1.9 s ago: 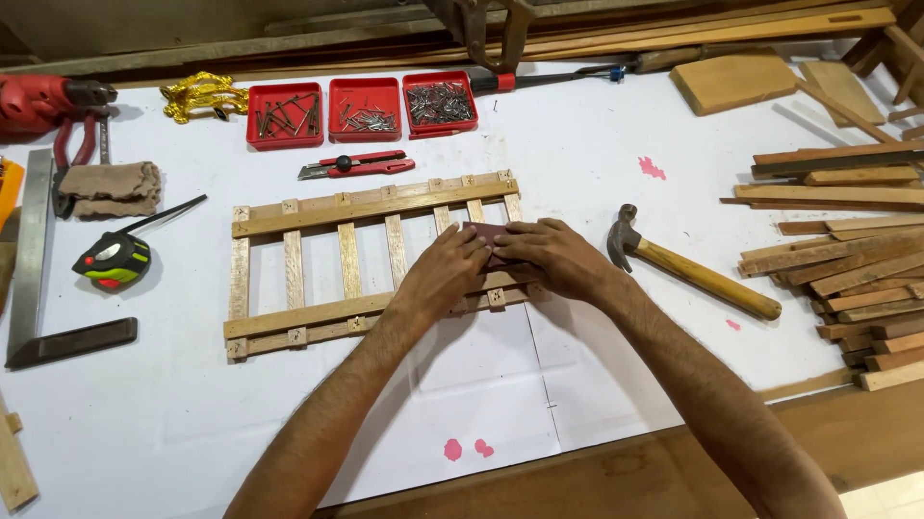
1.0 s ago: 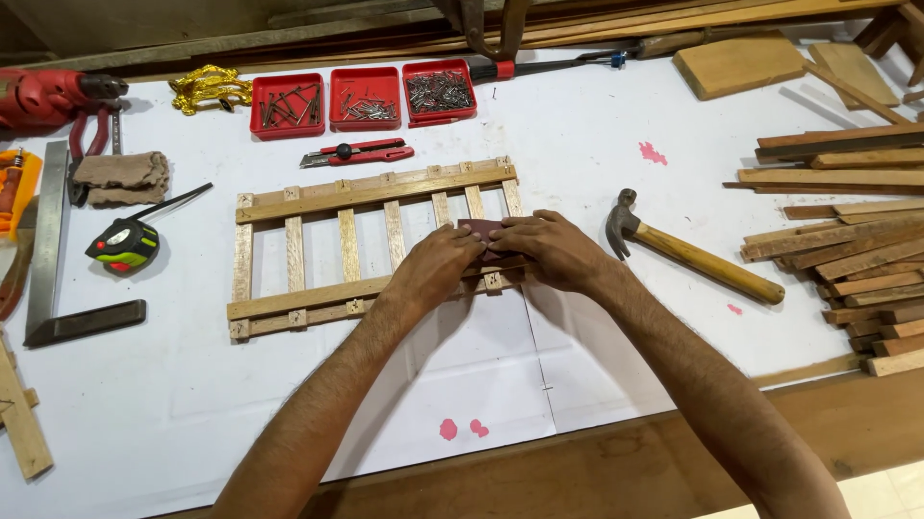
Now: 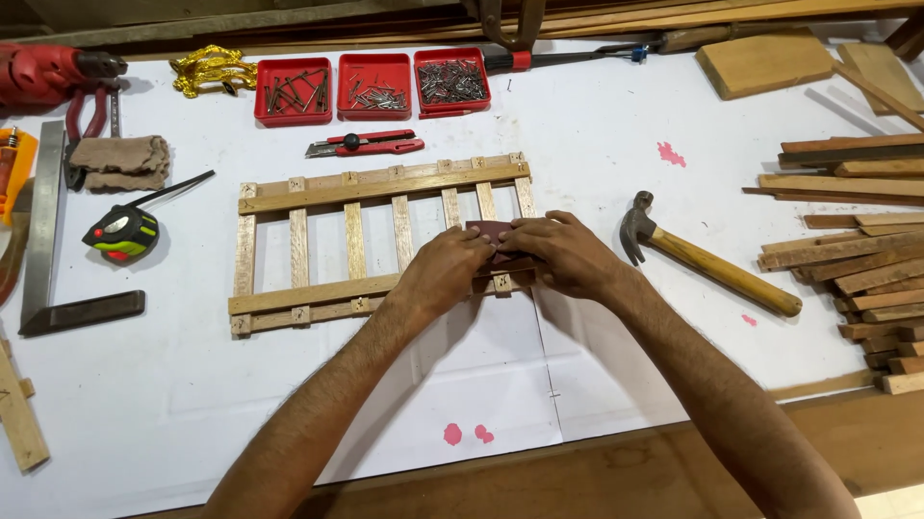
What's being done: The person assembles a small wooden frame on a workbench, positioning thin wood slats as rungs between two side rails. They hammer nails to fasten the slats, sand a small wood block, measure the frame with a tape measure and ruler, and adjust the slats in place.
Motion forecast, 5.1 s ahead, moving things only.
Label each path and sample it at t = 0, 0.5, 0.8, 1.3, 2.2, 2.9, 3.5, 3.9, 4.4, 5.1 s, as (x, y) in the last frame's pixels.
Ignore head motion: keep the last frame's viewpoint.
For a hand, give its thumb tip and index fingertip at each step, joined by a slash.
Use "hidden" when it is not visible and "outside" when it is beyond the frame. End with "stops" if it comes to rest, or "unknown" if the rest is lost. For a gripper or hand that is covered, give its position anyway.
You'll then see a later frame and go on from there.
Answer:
sandpaper piece: (492, 236) (487, 211) (489, 220) (490, 221) (504, 219) (426, 174) (216, 160) (207, 120) (211, 128) (202, 130)
left hand: (472, 269)/(486, 253) (468, 248)/(485, 227) (473, 252)/(481, 234) (465, 256)/(479, 239) (468, 211)/(471, 205) (380, 147)/(381, 150) (177, 169)/(171, 171) (192, 139)/(175, 128) (201, 140)/(191, 130) (337, 192)/(327, 149)
right hand: (531, 270)/(505, 243) (526, 233)/(501, 218) (512, 251)/(498, 225) (518, 245)/(500, 226) (538, 194)/(521, 191) (475, 123)/(437, 147) (240, 124)/(245, 108) (214, 124)/(225, 76) (225, 120)/(232, 92) (367, 145)/(373, 117)

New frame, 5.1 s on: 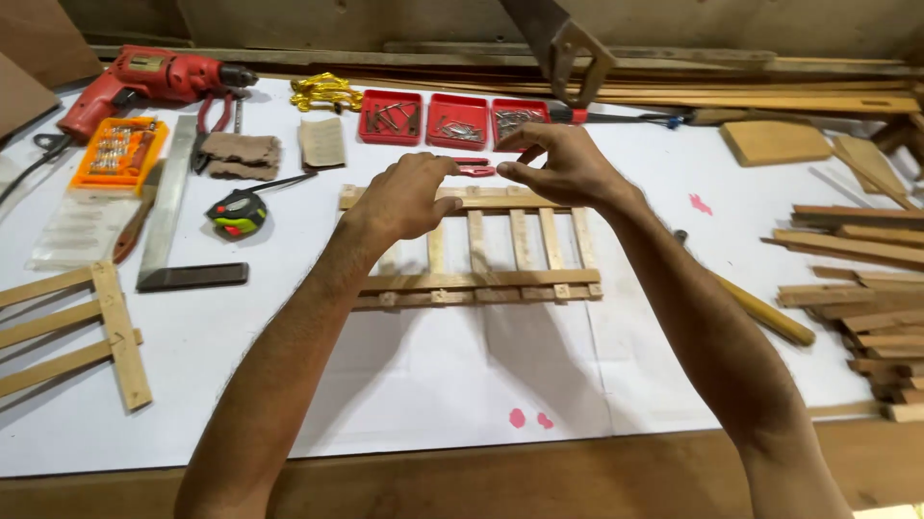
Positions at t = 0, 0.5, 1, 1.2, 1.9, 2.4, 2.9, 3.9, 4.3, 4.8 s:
claw hammer with wooden handle: (744, 300) (744, 300) (694, 299) (704, 278) (587, 163) (502, 122) (470, 139) (429, 137) (461, 146) (503, 136)
left hand: (458, 205)/(450, 171) (657, 266)/(657, 233) (664, 292)/(668, 271) (674, 277)/(663, 264) (543, 203)/(524, 196) (428, 180)/(437, 195) (405, 228)/(404, 205) (402, 219)/(404, 215) (406, 219)/(405, 215) (444, 214)/(441, 199)
right hand: (498, 169)/(500, 149) (697, 253)/(698, 233) (707, 295)/(708, 275) (709, 280)/(708, 265) (585, 209)/(609, 213) (502, 115)/(477, 121) (447, 120)/(448, 134) (390, 102)/(399, 117) (422, 119)/(433, 143) (484, 95)/(492, 133)

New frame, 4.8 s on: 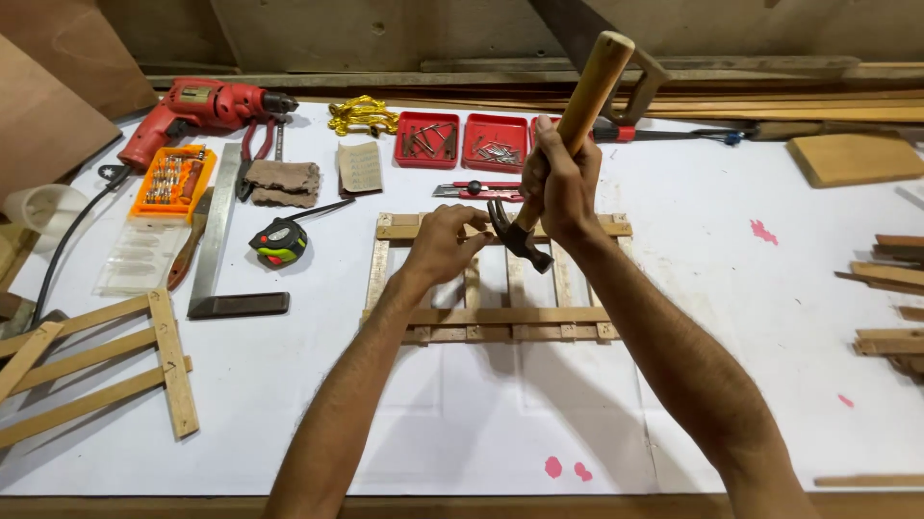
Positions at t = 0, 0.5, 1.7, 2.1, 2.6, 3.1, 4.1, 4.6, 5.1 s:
claw hammer with wooden handle: (559, 156) (740, 206) (680, 277) stops
black and green tape measure: (280, 242) (280, 242) (280, 242) (280, 242) (280, 242) (280, 242) (280, 242) (270, 210) (389, 204)
small metal nail: (485, 234) (641, 239) (629, 259) (581, 238) (569, 154) hidden hidden hidden hidden
left hand: (490, 238)/(488, 222) (639, 238)/(627, 239) (631, 266)/(609, 268) (585, 249)/(567, 241) (553, 165)/(543, 153) (537, 155)/(530, 144) (268, 260)/(218, 224) (275, 229)/(228, 200) (390, 227)/(365, 179)
right hand: (542, 120)/(548, 160) (791, 150)/(755, 184) (640, 266)/(626, 267) (587, 237)/(584, 246) (575, 154)/(576, 159) (573, 150)/(573, 150) (281, 242)/(285, 211) (274, 231)/(286, 198) (382, 233)/(354, 163)

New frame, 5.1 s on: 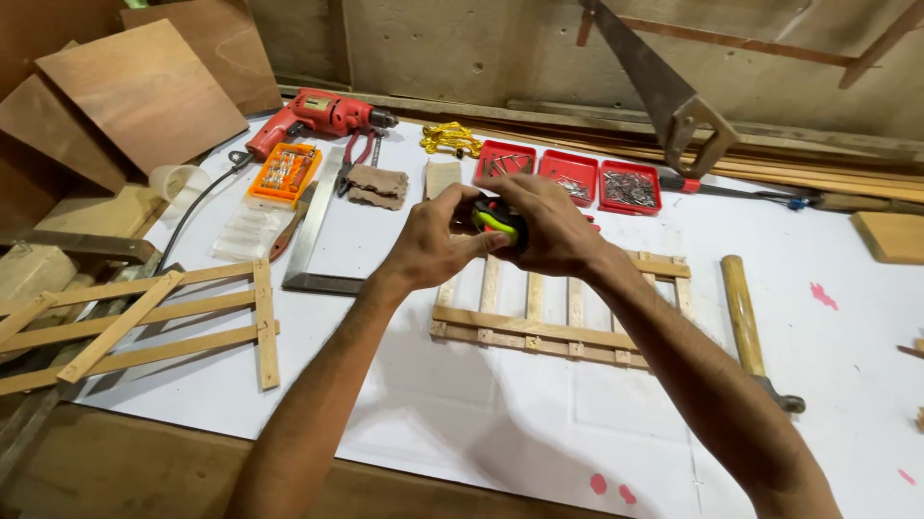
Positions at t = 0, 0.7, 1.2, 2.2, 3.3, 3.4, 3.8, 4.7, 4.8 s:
black and green tape measure: (495, 225) (559, 255) (547, 257) (584, 268) (625, 279) (628, 281) (636, 277) (710, 307) (726, 315)
left hand: (504, 243)/(482, 201) (478, 235)/(467, 243) (466, 231)/(456, 234) (503, 248)/(487, 249) (546, 263)/(527, 263) (548, 265)/(530, 263) (550, 259)/(534, 260) (443, 260)/(432, 264) (439, 262)/(428, 264)
right hand: (489, 248)/(480, 185) (540, 264)/(538, 248) (532, 261)/(530, 253) (570, 266)/(563, 261) (610, 274)/(606, 272) (615, 277)/(609, 272) (615, 282)/(612, 268) (689, 314)/(687, 302) (706, 320)/(707, 304)

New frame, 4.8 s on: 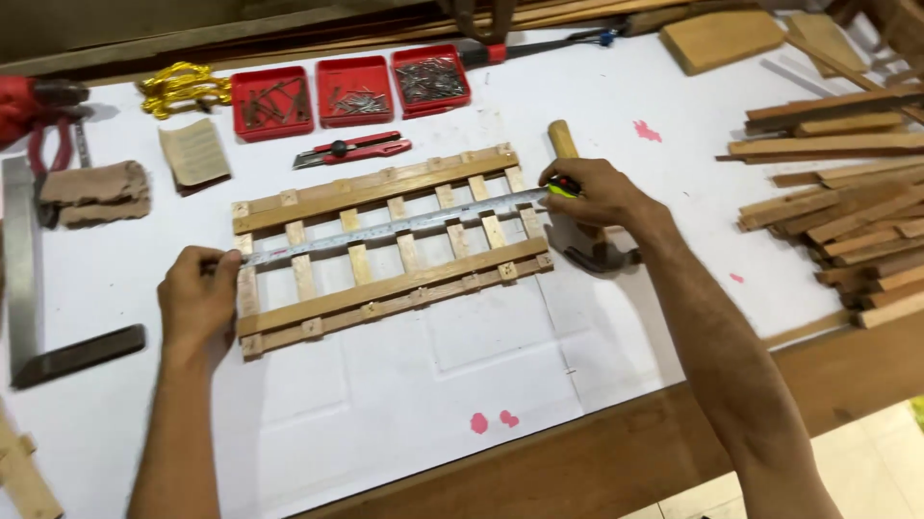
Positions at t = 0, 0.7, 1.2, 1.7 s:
black and green tape measure: (566, 187) (564, 186) (257, 276) (128, 268)
left hand: (234, 257)/(225, 264) (227, 264)/(222, 267) (205, 301)/(193, 299) (108, 303)/(93, 284)
right hand: (548, 203)/(546, 184) (544, 203)/(546, 169) (245, 317)/(236, 243) (138, 313)/(104, 237)

